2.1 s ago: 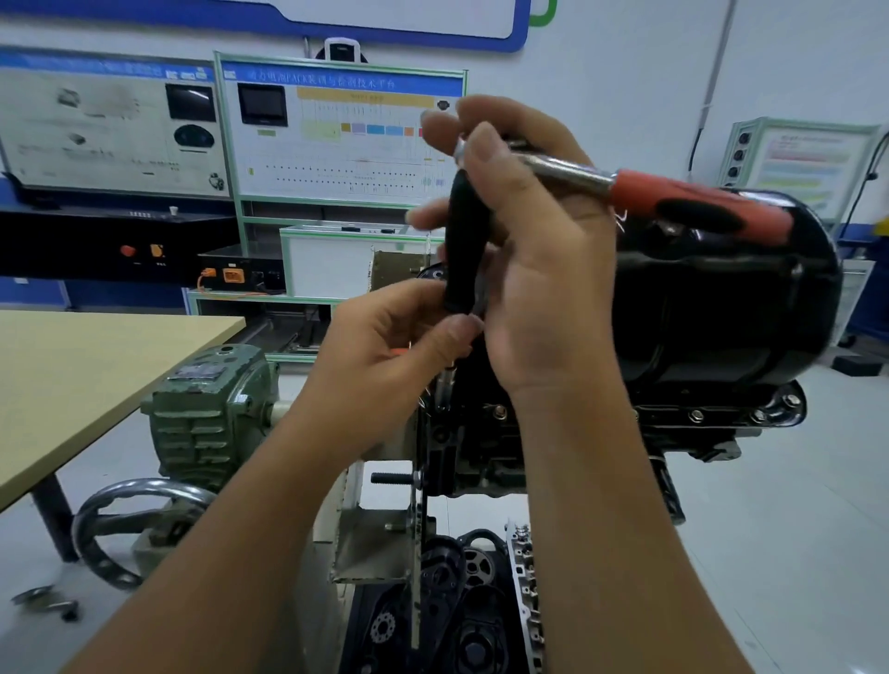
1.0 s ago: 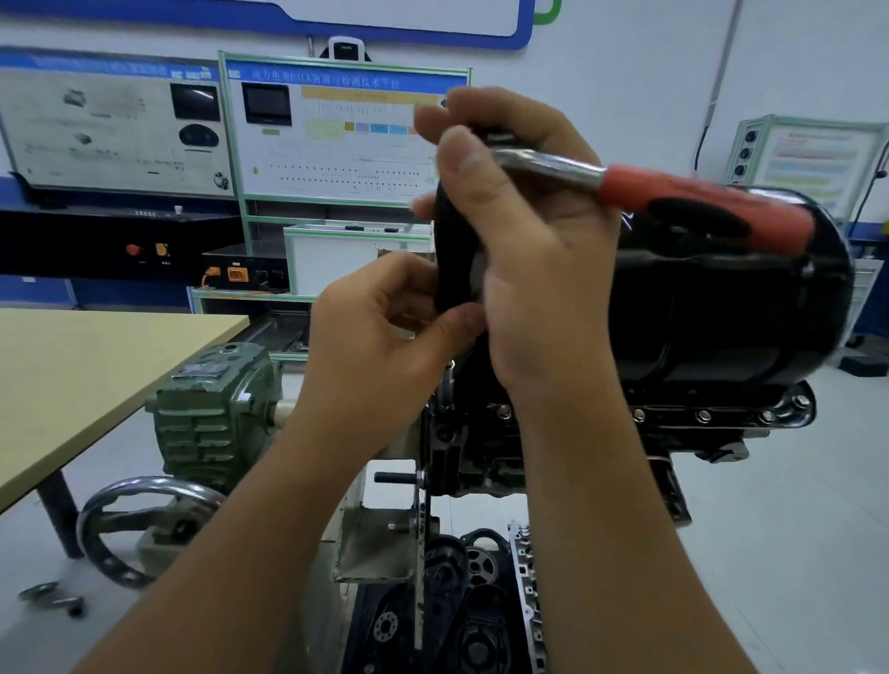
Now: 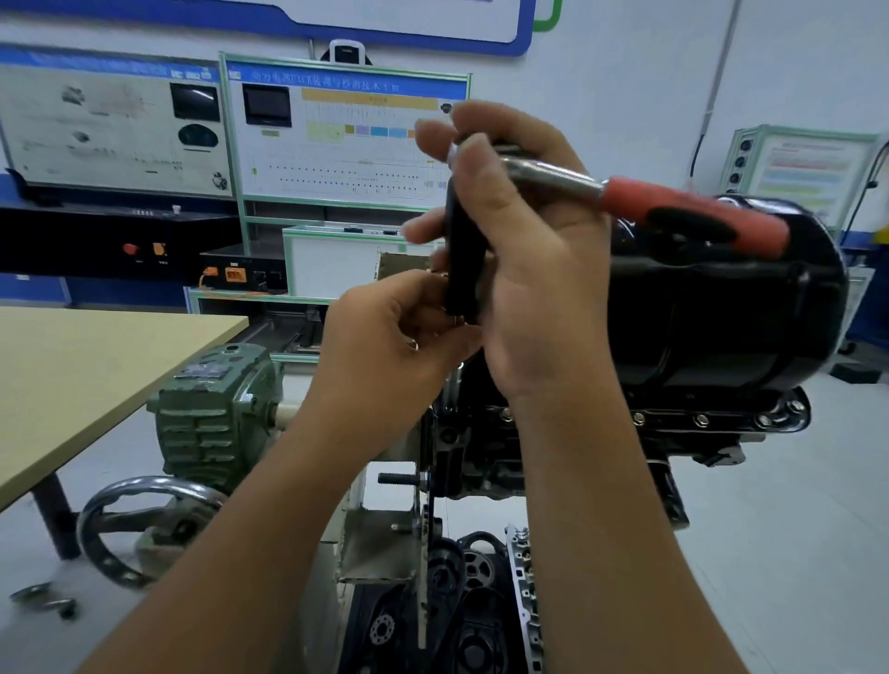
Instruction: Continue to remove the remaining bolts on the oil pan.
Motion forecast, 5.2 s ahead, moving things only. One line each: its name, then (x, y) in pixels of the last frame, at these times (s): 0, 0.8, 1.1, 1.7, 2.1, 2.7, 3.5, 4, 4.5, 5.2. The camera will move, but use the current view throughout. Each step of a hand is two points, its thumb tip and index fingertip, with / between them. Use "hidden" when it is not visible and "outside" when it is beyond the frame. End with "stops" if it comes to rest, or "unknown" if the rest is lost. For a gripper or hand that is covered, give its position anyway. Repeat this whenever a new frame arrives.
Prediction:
red-handled ratchet wrench: (622, 197) (643, 185) (628, 229) (663, 203) (681, 212) (742, 259) (857, 276) (800, 254) (807, 245) (697, 257)
black-handled socket driver: (463, 285) (470, 288) (471, 283) (503, 276) (508, 279) (560, 270) (629, 291) (575, 313) (581, 306) (522, 306)
left hand: (471, 333)/(468, 317) (483, 346)/(465, 341) (476, 349)/(467, 339) (469, 411)/(454, 388) (472, 403)/(441, 406) (441, 389)/(451, 386) (459, 361)/(473, 382) (433, 329)/(459, 359) (411, 334)/(441, 336) (528, 345)/(530, 342)
right hand: (467, 163)/(461, 141) (483, 164)/(483, 148) (471, 170)/(501, 143) (549, 151)/(534, 143) (565, 147)/(552, 141) (673, 149)/(644, 166) (733, 179)/(703, 194) (640, 193)/(640, 190) (644, 187)/(648, 184) (530, 176)/(562, 178)

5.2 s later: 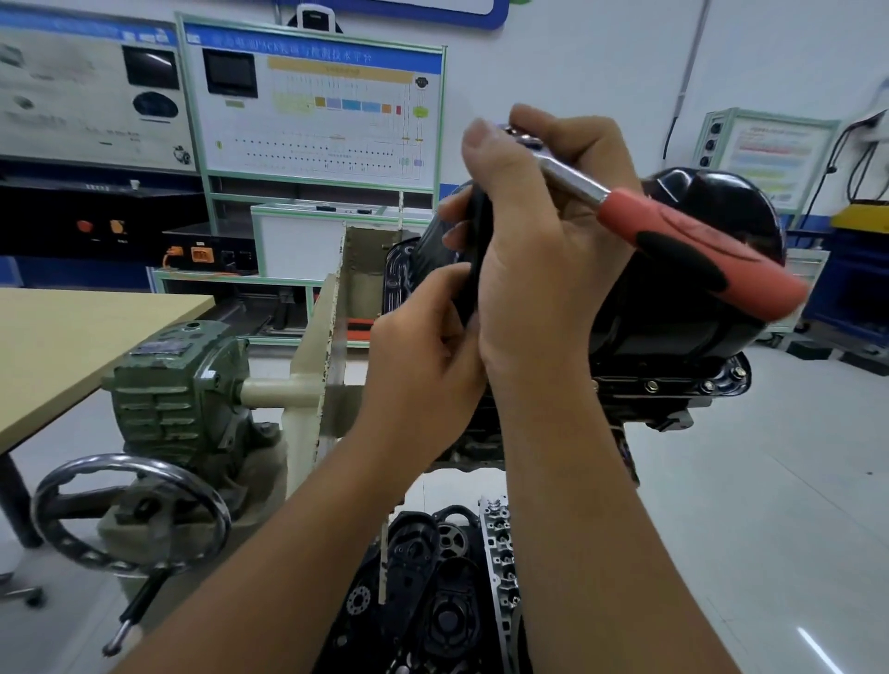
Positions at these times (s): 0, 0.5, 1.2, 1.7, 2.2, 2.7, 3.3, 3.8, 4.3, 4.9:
red-handled ratchet wrench: (632, 218) (656, 194) (684, 182) (666, 203) (668, 213) (610, 262) (673, 182) (668, 155) (704, 213) (672, 228)
black-handled socket driver: (472, 271) (491, 269) (499, 270) (491, 269) (491, 261) (473, 292) (492, 275) (516, 249) (510, 261) (500, 265)
left hand: (483, 313)/(482, 308) (506, 312)/(477, 331) (509, 313)/(482, 326) (510, 320)/(480, 329) (506, 314)/(490, 336) (488, 308)/(503, 341) (497, 309)/(479, 348) (513, 310)/(473, 355) (501, 320)/(481, 349) (502, 308)/(474, 358)
right hand: (474, 137)/(505, 138) (537, 82)/(505, 129) (519, 123)/(500, 152) (532, 75)/(471, 160) (578, 67)/(491, 154) (490, 120)/(511, 141) (509, 107)/(491, 153) (506, 132)/(494, 178) (604, 75)/(547, 131) (560, 76)/(497, 152)

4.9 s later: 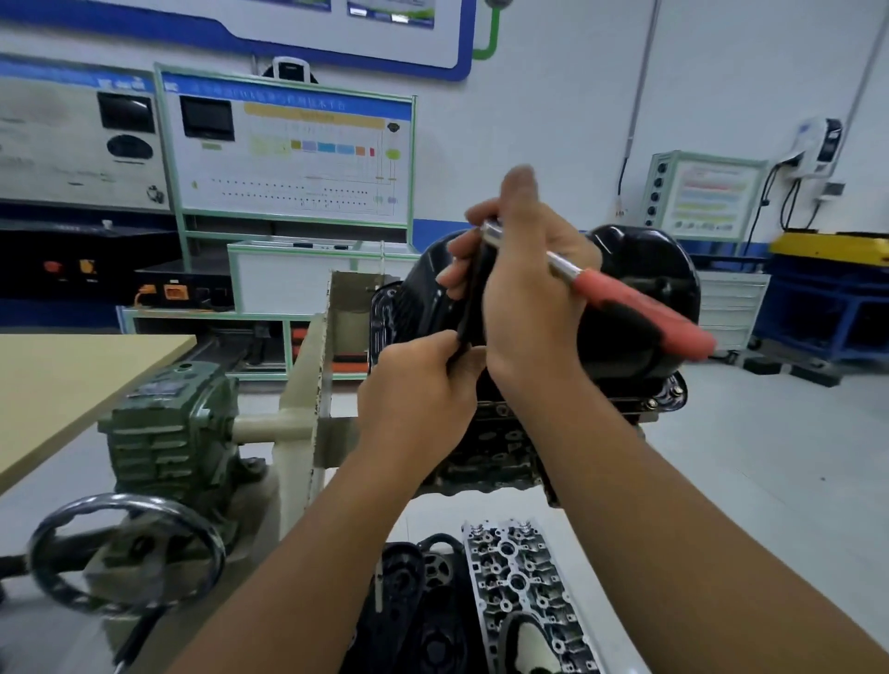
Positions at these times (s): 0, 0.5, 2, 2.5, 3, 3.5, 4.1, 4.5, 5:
red-handled ratchet wrench: (594, 286) (512, 321) (583, 344) (527, 228) (538, 217) (541, 222) (583, 294) (515, 232) (583, 264)
black-handled socket driver: (471, 313) hidden (485, 326) (467, 316) (471, 317) (472, 315) (469, 319) (472, 313) (467, 312)
left hand: (474, 345)/(452, 388) (456, 367)/(444, 398) (481, 338)/(463, 381) (480, 317)/(462, 339) (497, 319)/(473, 346) (495, 319)/(488, 340) (491, 317)/(473, 347) (491, 315)/(475, 352) (491, 316)/(478, 342)
right hand: (507, 181)/(465, 231) (412, 213)/(432, 243) (531, 351)/(518, 330) (525, 251)/(465, 232) (531, 234)/(477, 238) (532, 240)/(500, 242) (513, 289)/(521, 275) (505, 262)/(485, 249) (493, 262)/(507, 255)

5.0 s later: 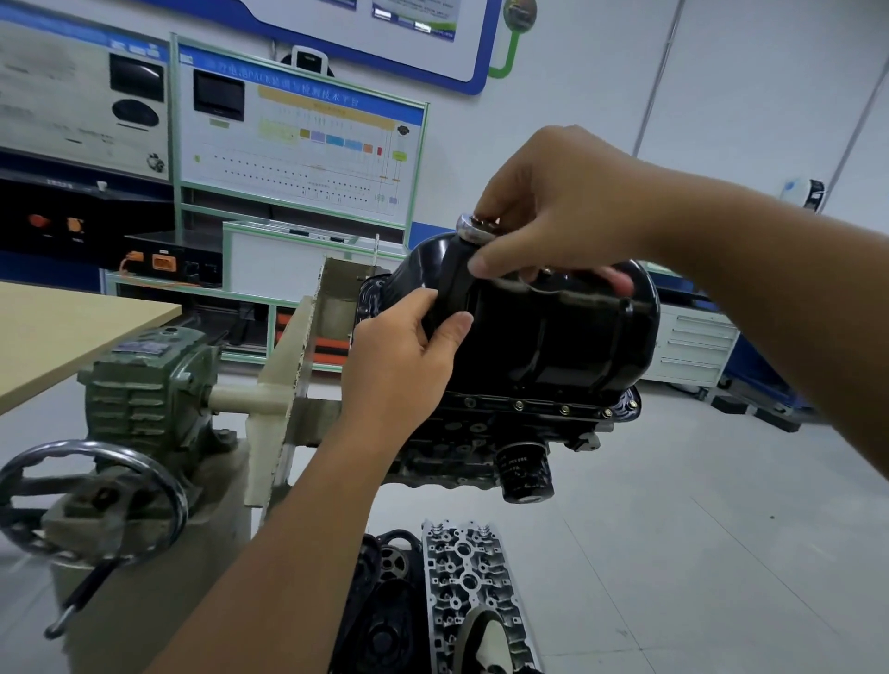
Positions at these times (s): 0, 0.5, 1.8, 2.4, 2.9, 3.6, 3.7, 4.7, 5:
red-handled ratchet wrench: (549, 271) (541, 273) (467, 239) (456, 229) (452, 229) (558, 282) (459, 236) (586, 328) (557, 339)
left hand: (467, 310)/(452, 332) (458, 316)/(457, 326) (461, 326)/(461, 321) (447, 312)/(432, 320) (453, 314)/(431, 340) (467, 322)/(467, 321) (458, 318)/(463, 316) (475, 325)/(462, 321) (449, 330)/(449, 341)
right hand: (471, 260)/(485, 255) (448, 256)/(477, 247) (465, 267)/(448, 254) (472, 240)/(467, 246) (441, 262)/(471, 257) (450, 257)/(464, 250) (458, 257)/(445, 239) (423, 257)/(459, 253) (439, 248)/(429, 245)

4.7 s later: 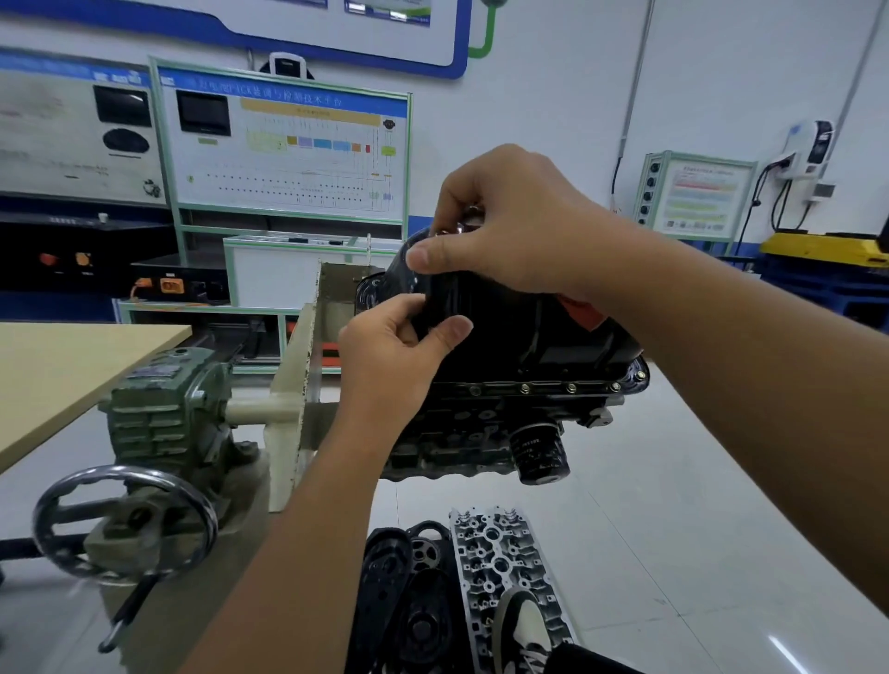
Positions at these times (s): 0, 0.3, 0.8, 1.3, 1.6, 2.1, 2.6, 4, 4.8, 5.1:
red-handled ratchet wrench: (576, 306) (549, 319) (457, 216) (471, 396) (464, 381) (472, 377) (525, 276) (473, 358) (467, 398) (463, 407)
black-handled socket driver: (436, 306) (430, 306) (413, 296) (414, 315) (444, 319) (460, 316) (443, 312) (442, 304) stops
left hand: (468, 314)/(455, 312) (445, 322)/(445, 333) (429, 311)/(425, 340) (444, 332)/(411, 353) (463, 343)/(437, 359) (448, 338)/(445, 337) (444, 338)/(438, 338) (440, 319)/(448, 321) (448, 346)/(436, 360) (457, 344)/(431, 353)
right hand: (406, 254)/(443, 245) (422, 243)/(411, 241) (448, 221)/(421, 214) (428, 380)/(442, 372) (439, 357)/(447, 379) (444, 361)/(434, 355) (426, 258)/(465, 265) (439, 257)/(457, 238) (443, 290)/(449, 265) (436, 290)/(472, 275)

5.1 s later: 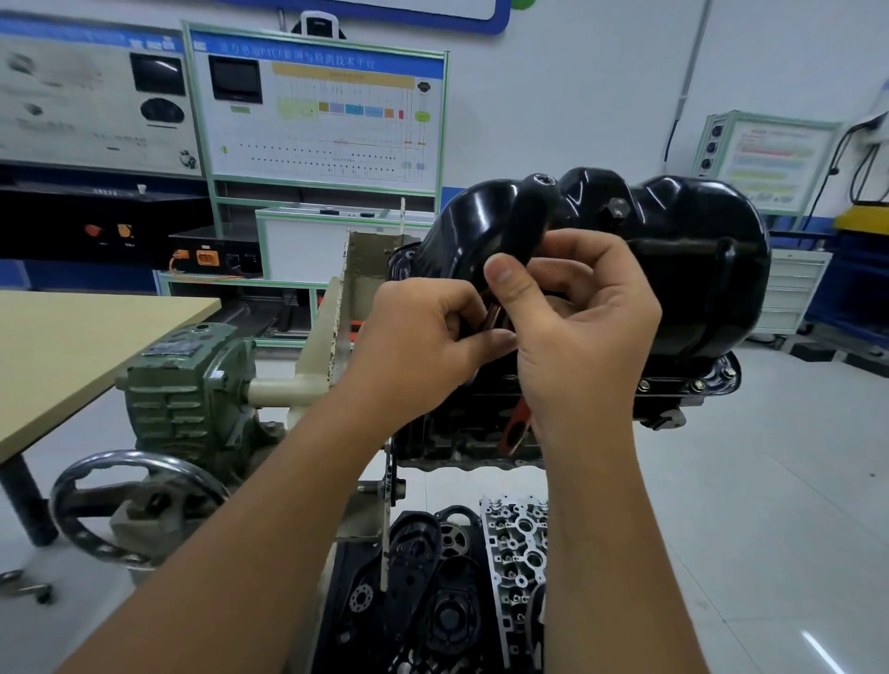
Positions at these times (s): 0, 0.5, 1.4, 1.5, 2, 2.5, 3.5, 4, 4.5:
red-handled ratchet wrench: (522, 414) (523, 421) (527, 427) (527, 427) (526, 435) (515, 436) (517, 449) (506, 451) (495, 454)
black-handled socket driver: (503, 275) (514, 266) (497, 274) (501, 277) (519, 278) (534, 278) (483, 278) (486, 281) (462, 278)
left hand: (510, 330)/(478, 341) (504, 324)/(483, 342) (482, 334)/(485, 328) (484, 335)/(489, 334) (497, 333)/(500, 344) (499, 336)/(506, 340) (476, 328)/(483, 327) (467, 325)/(476, 365) (464, 328)/(464, 358)
right hand: (490, 261)/(541, 240) (486, 274)/(513, 240) (481, 288)/(510, 236) (480, 290)/(513, 240) (497, 277)/(518, 245) (499, 278)/(539, 262) (468, 294)/(496, 258) (450, 290)/(493, 289) (452, 299)/(470, 266)

